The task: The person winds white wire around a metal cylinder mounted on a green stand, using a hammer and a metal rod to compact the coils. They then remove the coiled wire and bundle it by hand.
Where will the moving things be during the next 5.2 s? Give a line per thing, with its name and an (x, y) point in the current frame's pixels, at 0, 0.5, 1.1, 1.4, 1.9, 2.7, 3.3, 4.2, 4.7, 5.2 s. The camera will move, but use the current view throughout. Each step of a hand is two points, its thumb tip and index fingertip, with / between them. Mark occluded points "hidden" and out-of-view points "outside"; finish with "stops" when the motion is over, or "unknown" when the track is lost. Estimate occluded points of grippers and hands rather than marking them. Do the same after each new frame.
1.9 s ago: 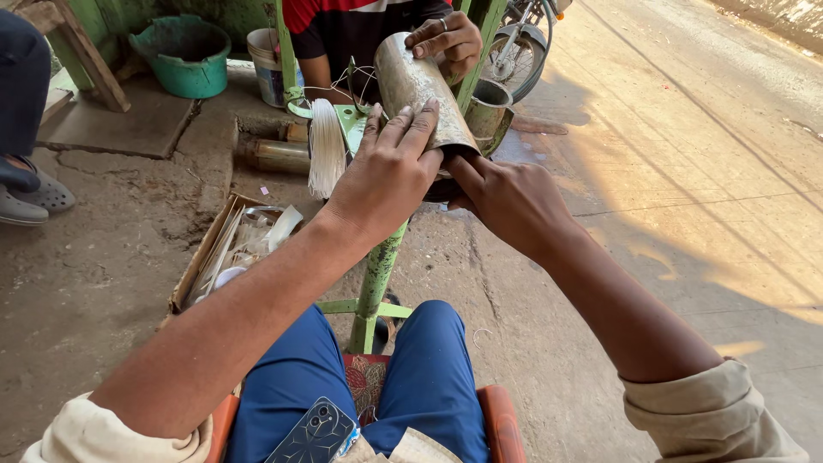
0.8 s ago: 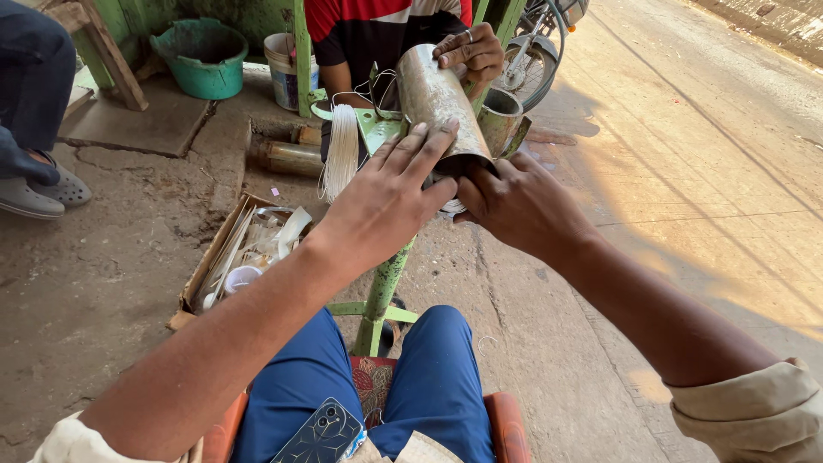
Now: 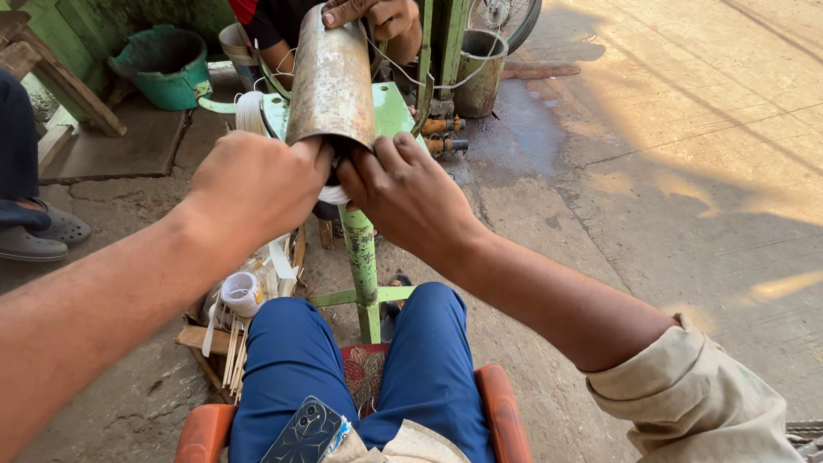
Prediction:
metal cylinder: (332, 84) (272, 106) (233, 114) (234, 109) (225, 112) (204, 119) (206, 118) (210, 129) (215, 143) (226, 138)
left hand: (300, 172)/(293, 165) (279, 204)/(281, 192) (292, 206)/(292, 182) (272, 198)/(277, 189) (269, 194)/(271, 195) (272, 202)/(275, 200) (273, 205)/(278, 196) (276, 206)/(274, 199) (282, 215)/(280, 196) (274, 210)/(270, 196)
right hand: (367, 187)/(355, 156) (326, 211)/(333, 174) (316, 218)/(336, 184) (342, 187)/(323, 160) (346, 187)/(345, 179) (337, 187)/(346, 185) (337, 189)/(347, 182) (328, 197)/(321, 182) (296, 218)/(305, 187) (304, 191)/(295, 170)

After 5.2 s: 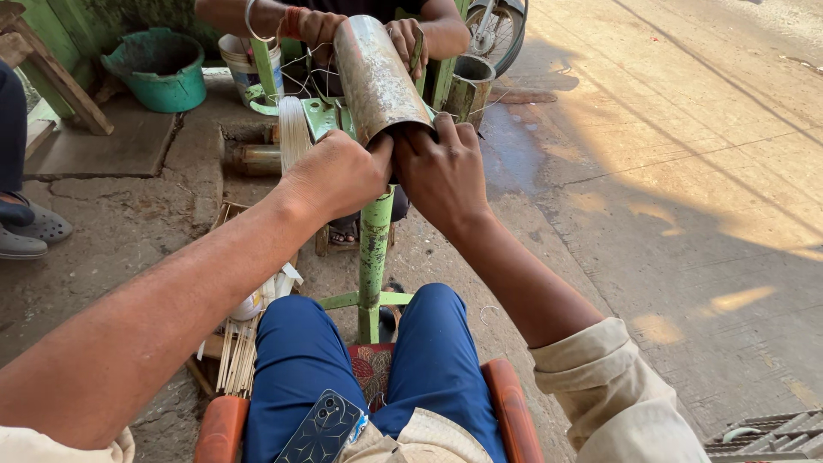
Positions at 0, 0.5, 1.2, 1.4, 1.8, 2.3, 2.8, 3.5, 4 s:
metal cylinder: (381, 85) (386, 91) (422, 90) (374, 102) (374, 102) (374, 102) (353, 117) (371, 121) (387, 109)
left hand: (360, 173)/(357, 160) (372, 182)/(367, 180) (416, 201)/(412, 177) (312, 87)/(274, 49) (341, 178)/(293, 130) (416, 285)/(401, 267) (354, 195)/(356, 173) (358, 186)/(355, 166) (380, 179)/(391, 162)
right hand: (400, 151)/(395, 131) (404, 195)/(412, 162) (420, 219)/(433, 156) (437, 266)/(455, 225) (491, 333)/(497, 311) (507, 281)/(513, 265) (383, 196)/(386, 169) (396, 182)/(398, 173) (399, 223)/(411, 174)

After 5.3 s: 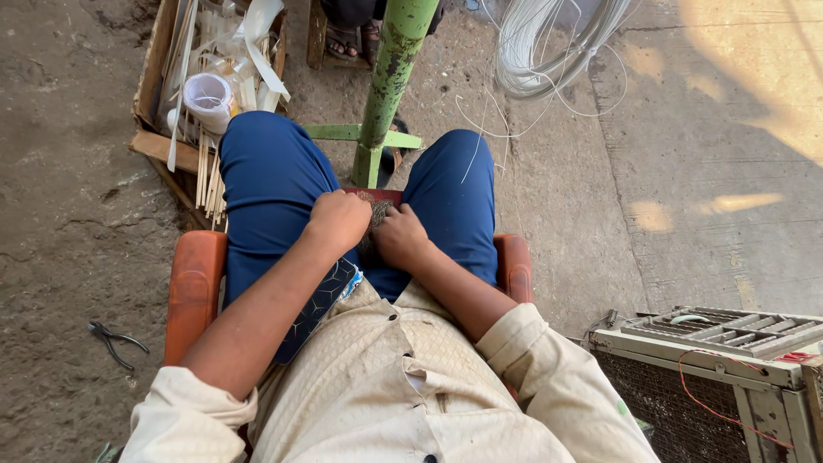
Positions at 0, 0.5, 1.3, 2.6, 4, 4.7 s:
short curled white wire piece: hidden hidden hidden (441, 265) (431, 246) (431, 246)
left hand: (365, 209)/(366, 214) (377, 207)/(376, 213) (365, 210)/(368, 213) (379, 206)/(370, 211) outside outside
right hand: (371, 238)/(377, 239) (363, 235)/(364, 236) (365, 236)/(368, 236) (443, 251)/(435, 240) outside outside

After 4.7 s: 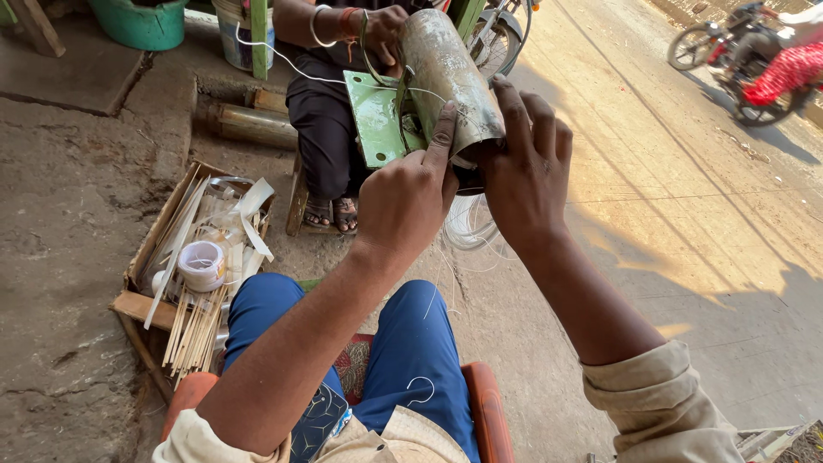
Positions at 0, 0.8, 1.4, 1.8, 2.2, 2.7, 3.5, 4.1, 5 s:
metal cylinder: (453, 87) (457, 97) (456, 100) (459, 102) (462, 104) (474, 98) (475, 108) (492, 124) (473, 120)
small thin pick: hidden hidden hidden hidden hidden hidden (551, 272) (540, 253) hidden
left hand: (450, 175)/(443, 103) (446, 174)/(443, 105) (466, 173)/(454, 105) (457, 176)/(454, 104) (460, 182)/(455, 115) (468, 215)/(446, 148) (461, 151)/(473, 105) (471, 184)/(461, 138) (457, 193)/(431, 139)
right hand: (474, 157)/(473, 149) (483, 203)/(477, 148) (472, 190)/(469, 182) (473, 194)/(469, 186) (463, 193)/(456, 167) (492, 247)/(505, 213) (561, 289)/(574, 285) (548, 268)/(564, 266) (467, 174)/(472, 173)

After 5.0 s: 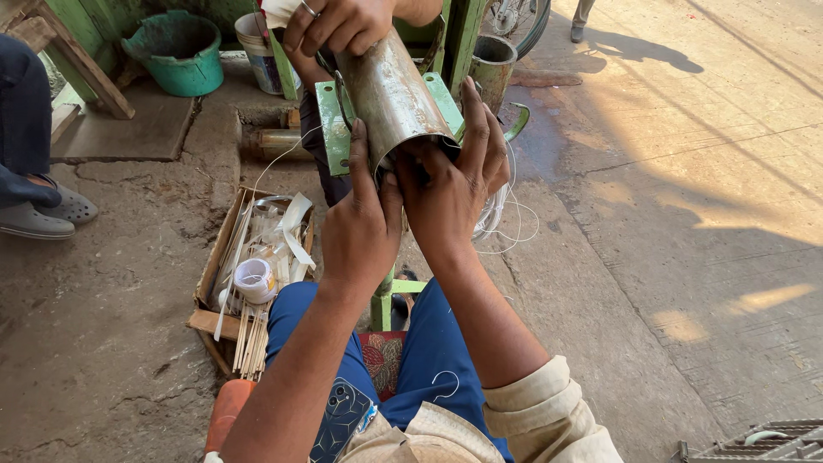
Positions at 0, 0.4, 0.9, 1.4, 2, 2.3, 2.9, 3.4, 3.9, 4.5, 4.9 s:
right hand: (399, 156)/(405, 153) (401, 160)/(407, 156) (396, 161)/(404, 155) (396, 163)/(402, 158) (402, 165)/(399, 157) (419, 208)/(403, 180) (405, 189)/(404, 184) (400, 183)/(404, 174) (394, 186)/(396, 184) (401, 186)/(407, 181) (407, 189)/(405, 186)

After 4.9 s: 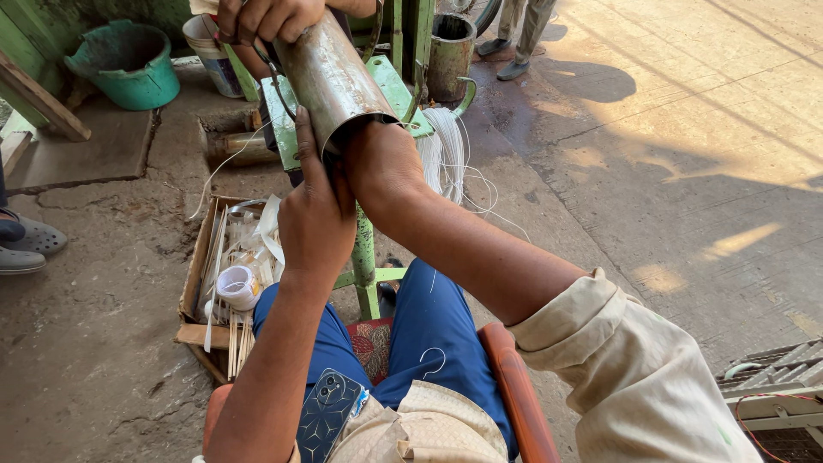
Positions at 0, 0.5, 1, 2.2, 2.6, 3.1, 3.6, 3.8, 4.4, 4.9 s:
metal cylinder: (332, 80) (332, 77) (357, 78) hidden hidden hidden hidden hidden hidden hidden
metal rod with red handle: hidden hidden hidden (206, 456) (221, 454) (233, 437) (241, 428) (249, 428) (242, 451) hidden
dark-handled hammer: hidden hidden hidden (263, 418) (263, 418) (263, 418) (258, 427) (265, 427) (248, 443) outside
left hand: (344, 167)/(291, 113) (346, 162)/(288, 106) (365, 146)/(347, 73) outside outside (220, 426)/(208, 422) (232, 395)/(220, 402) (237, 398)/(233, 405) (221, 419)/(220, 438) outside
right hand: (364, 166)/(362, 163) (352, 159)/(353, 151) (392, 173)/(378, 129) (417, 307)/(424, 295) (380, 311)/(394, 319) (401, 311)/(410, 324) (391, 311)/(406, 327) (380, 311)/(389, 327) (400, 311)/(414, 325) (472, 334)/(488, 320)

